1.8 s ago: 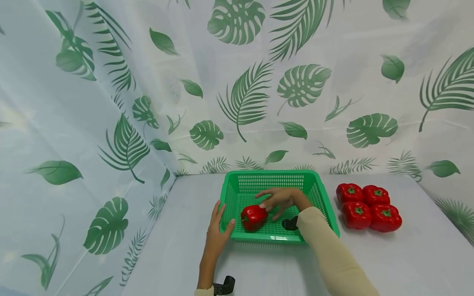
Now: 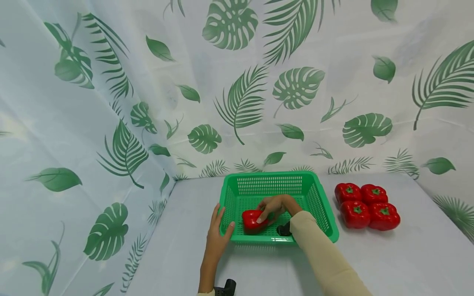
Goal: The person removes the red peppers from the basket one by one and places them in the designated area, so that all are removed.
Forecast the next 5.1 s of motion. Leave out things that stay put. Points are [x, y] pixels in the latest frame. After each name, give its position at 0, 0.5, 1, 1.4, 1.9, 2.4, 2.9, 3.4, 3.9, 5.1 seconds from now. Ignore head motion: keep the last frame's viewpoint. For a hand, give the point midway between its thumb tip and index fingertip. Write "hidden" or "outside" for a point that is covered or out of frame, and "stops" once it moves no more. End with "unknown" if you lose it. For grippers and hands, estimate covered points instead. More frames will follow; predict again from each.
red bell pepper: [255, 220] [256, 219] [256, 211] [257, 204] [257, 188] [260, 184] [264, 181] [268, 179] [279, 180] [320, 198]
right hand: [264, 216] [265, 216] [265, 208] [267, 202] [267, 186] [268, 179] [272, 175] [278, 173] [291, 176] [329, 196]

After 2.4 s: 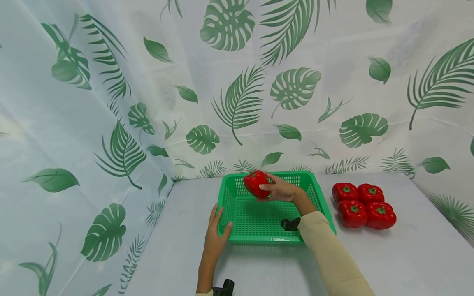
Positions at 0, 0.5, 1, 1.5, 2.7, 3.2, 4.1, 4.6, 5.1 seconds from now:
red bell pepper: [258, 184] [262, 181] [265, 179] [276, 180] [317, 198] [341, 213] [365, 235] stops
right hand: [266, 179] [270, 175] [276, 173] [288, 176] [326, 195] [349, 209] [374, 233] stops

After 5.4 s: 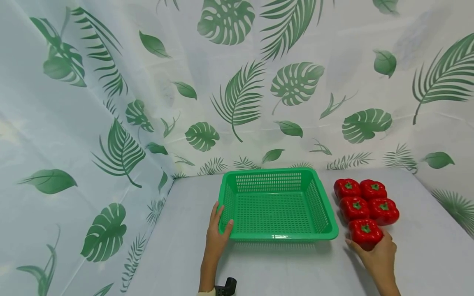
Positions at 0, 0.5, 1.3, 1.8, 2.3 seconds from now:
right hand: [371, 232] [370, 231] [377, 238] [378, 235] [369, 215]

